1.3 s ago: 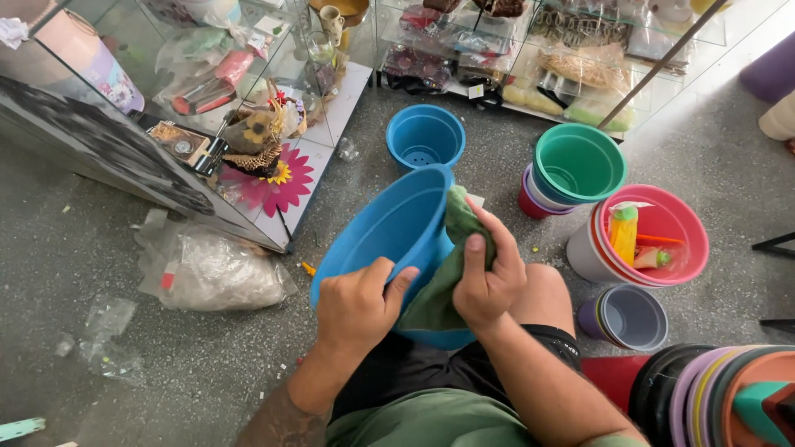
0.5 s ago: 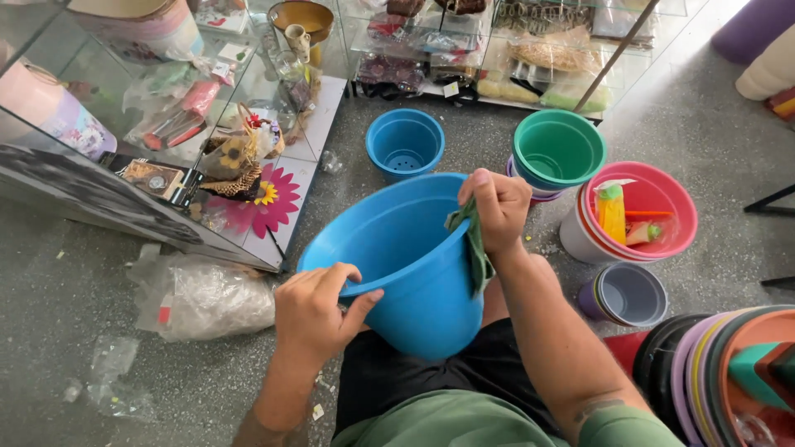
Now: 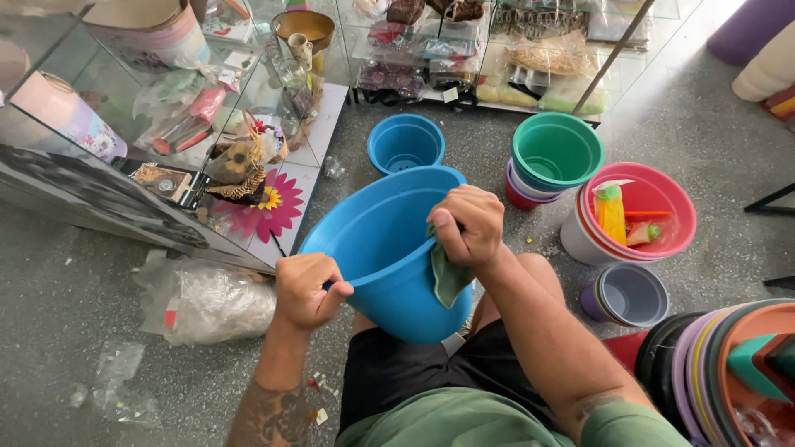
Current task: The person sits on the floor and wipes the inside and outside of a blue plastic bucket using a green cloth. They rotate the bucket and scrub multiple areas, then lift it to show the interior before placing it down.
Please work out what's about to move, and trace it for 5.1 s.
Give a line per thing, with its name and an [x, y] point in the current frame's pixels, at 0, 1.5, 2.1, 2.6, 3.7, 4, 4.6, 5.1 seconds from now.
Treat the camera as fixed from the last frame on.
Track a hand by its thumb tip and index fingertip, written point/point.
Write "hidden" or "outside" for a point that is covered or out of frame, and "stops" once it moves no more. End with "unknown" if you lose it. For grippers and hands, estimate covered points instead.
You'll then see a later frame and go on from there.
large blue plastic pot: [393, 252] [372, 286] [381, 286] [365, 284] [372, 268] [367, 260] [368, 262] [370, 252]
green cloth: [447, 273] [425, 314] [447, 298] [432, 292] [414, 274] [414, 272] [431, 249] [388, 249]
left hand: [355, 292]/[333, 293] [324, 312]/[327, 304] [311, 309]/[323, 297] [300, 280]/[320, 288] [338, 217]/[326, 235] [324, 209]/[309, 223] [312, 211]/[299, 223] [318, 206]/[304, 217]
right hand: [438, 212]/[432, 228] [410, 252]/[415, 271] [432, 238]/[435, 254] [426, 239]/[419, 252] [384, 301]/[398, 234] [398, 302]/[401, 243] [428, 250]/[415, 217] [369, 317]/[365, 276]

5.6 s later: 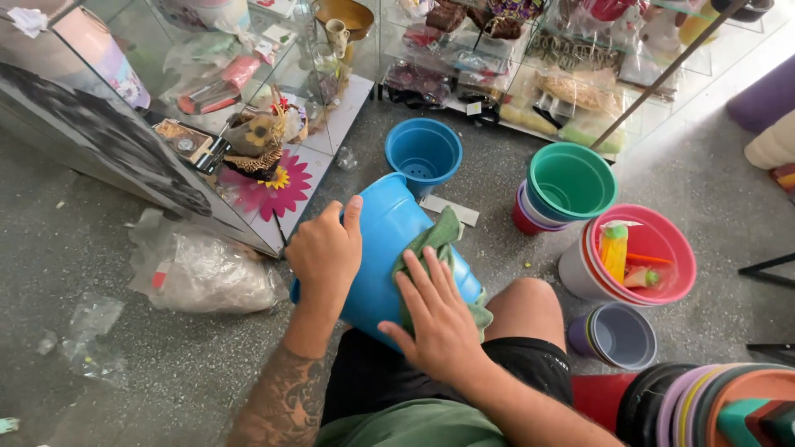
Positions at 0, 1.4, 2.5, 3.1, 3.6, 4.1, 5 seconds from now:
large blue plastic pot: [388, 261] [367, 279] [368, 276] [360, 274] [383, 255] [360, 272] [376, 268]
green cloth: [439, 248] [422, 266] [422, 252] [386, 267] [450, 221] [390, 261] [404, 187]
left hand: [355, 200]/[342, 219] [338, 222]/[313, 237] [326, 211]/[311, 240] [348, 216]/[320, 217] [322, 210]/[317, 230] [346, 214]/[324, 219] [316, 215]/[322, 239]
right hand: [377, 327]/[396, 274] [407, 312]/[403, 264] [428, 298]/[414, 243] [367, 388]/[349, 310] [446, 277]/[433, 217] [367, 373]/[358, 302] [377, 240]/[369, 189]

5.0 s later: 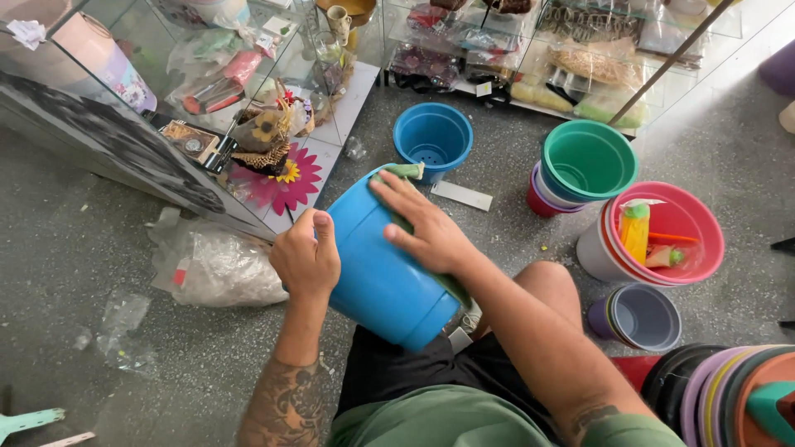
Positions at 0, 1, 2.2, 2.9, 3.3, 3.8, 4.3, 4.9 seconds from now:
large blue plastic pot: [383, 263] [396, 254] [401, 244] [384, 265] [377, 262] [400, 272] [376, 260] [394, 241]
green cloth: [407, 180] [441, 203] [471, 238] [449, 276] [423, 243] [473, 304] [421, 235] [474, 241]
left hand: [320, 213]/[328, 236] [377, 188]/[377, 191] [305, 202]/[328, 228] [337, 190]/[323, 213] [354, 195]/[333, 213] [353, 203]/[338, 242] [303, 210]/[303, 255] [297, 216]/[309, 251]
right hand: [381, 236]/[373, 183] [392, 257]/[418, 188] [459, 274]/[461, 224] [457, 267]/[438, 238] [410, 329]/[394, 269] [477, 261]/[457, 238] [417, 331]/[402, 257] [472, 265]/[461, 219]

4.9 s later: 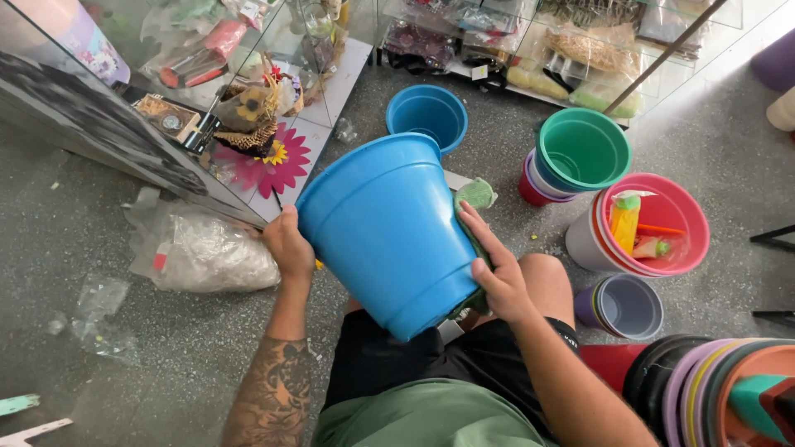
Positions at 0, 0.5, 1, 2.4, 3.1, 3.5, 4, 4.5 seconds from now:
large blue plastic pot: [390, 233] [384, 253] [388, 265] [423, 201] [483, 189] [459, 195] [427, 236] [396, 255]
green cloth: [475, 236] [445, 228] [442, 232] [513, 310] [517, 301] [493, 317] [476, 349] [466, 350]
left hand: [286, 205]/[299, 242] [359, 187]/[340, 182] [370, 199]/[352, 210] [444, 291]/[404, 274] [423, 265]/[381, 191] [382, 238]/[357, 198] [414, 254]/[415, 215] [396, 276]/[365, 245]
right hand: [473, 261]/[461, 212] [441, 295]/[431, 249] [425, 301]/[420, 244] [567, 264]/[524, 255] [519, 259]/[526, 250] [499, 279]/[512, 267] [481, 308]/[495, 300] [476, 304]/[479, 267]

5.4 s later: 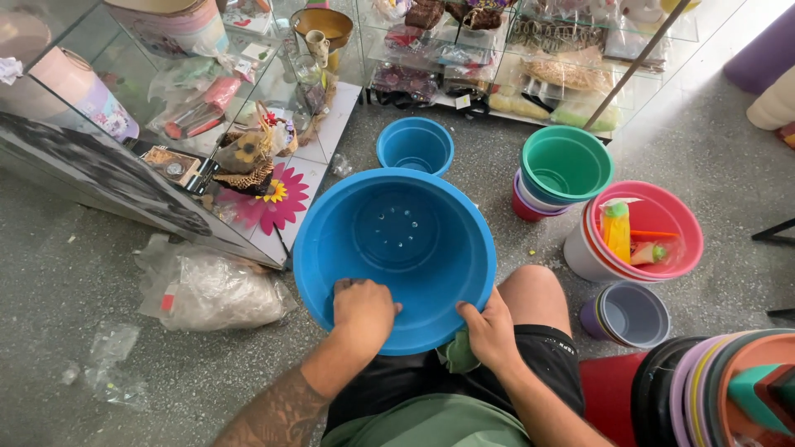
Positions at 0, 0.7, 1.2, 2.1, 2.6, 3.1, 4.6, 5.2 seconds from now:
large blue plastic pot: [395, 258] [409, 245] [404, 247] [401, 243] [400, 240] [400, 244] [416, 247] [413, 242]
green cloth: [458, 354] [474, 358] [469, 344] [469, 344] [416, 290] [432, 310] [436, 311] [440, 299]
left hand: [399, 305]/[376, 316] [398, 285]/[391, 278] [403, 278]/[387, 285] [393, 273]/[370, 295] [395, 270]/[369, 292] [416, 334]/[366, 319] [421, 341]/[389, 318] [404, 319]/[363, 295]
right hand: [463, 302]/[464, 295] [477, 298]/[478, 289] [480, 282]/[471, 272] [473, 281]/[468, 259] [407, 337]/[423, 302] [430, 343]/[432, 306] [451, 321]/[447, 306] [450, 313]/[447, 303]

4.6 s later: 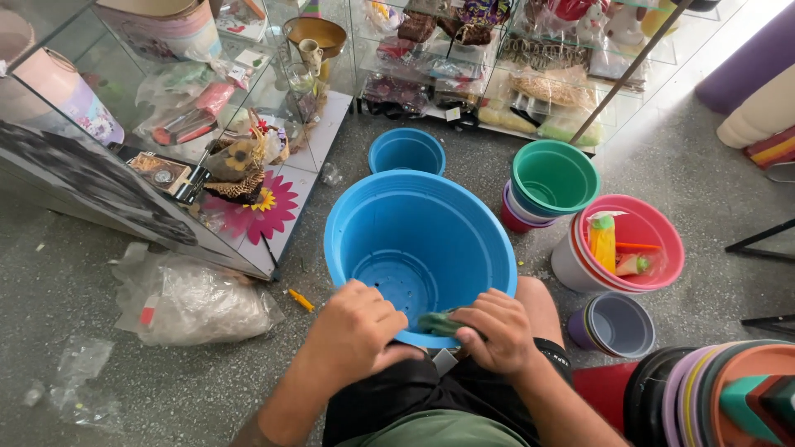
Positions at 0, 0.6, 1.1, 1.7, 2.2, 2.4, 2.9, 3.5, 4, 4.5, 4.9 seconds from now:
large blue plastic pot: [420, 258] [418, 254] [418, 255] [409, 249] [376, 286] [371, 284] [379, 277] [341, 243] [348, 241] [369, 246] [459, 260]
green cloth: [441, 324] [445, 312] [438, 316] [478, 319] [538, 299] [528, 301] [603, 331] [609, 361] [602, 349] [594, 383] [575, 405]
left hand: [425, 356]/[392, 332] [410, 333]/[366, 308] [414, 330]/[374, 321] [430, 320]/[385, 325] [363, 259]/[326, 271] [320, 244]/[290, 280] [340, 235]/[311, 257] [249, 218]/[264, 251] [244, 221]/[269, 231] [316, 224]/[310, 225] [395, 219]/[392, 226]
right hand: [458, 335]/[451, 319] [458, 326]/[452, 316] [451, 323]/[451, 327] [550, 280]/[515, 320] [599, 291]/[576, 255] [591, 292]/[573, 259] [628, 309]/[641, 293] [631, 338]/[634, 323] [622, 329]/[625, 317] [610, 362]/[608, 351] [576, 401]/[582, 383]

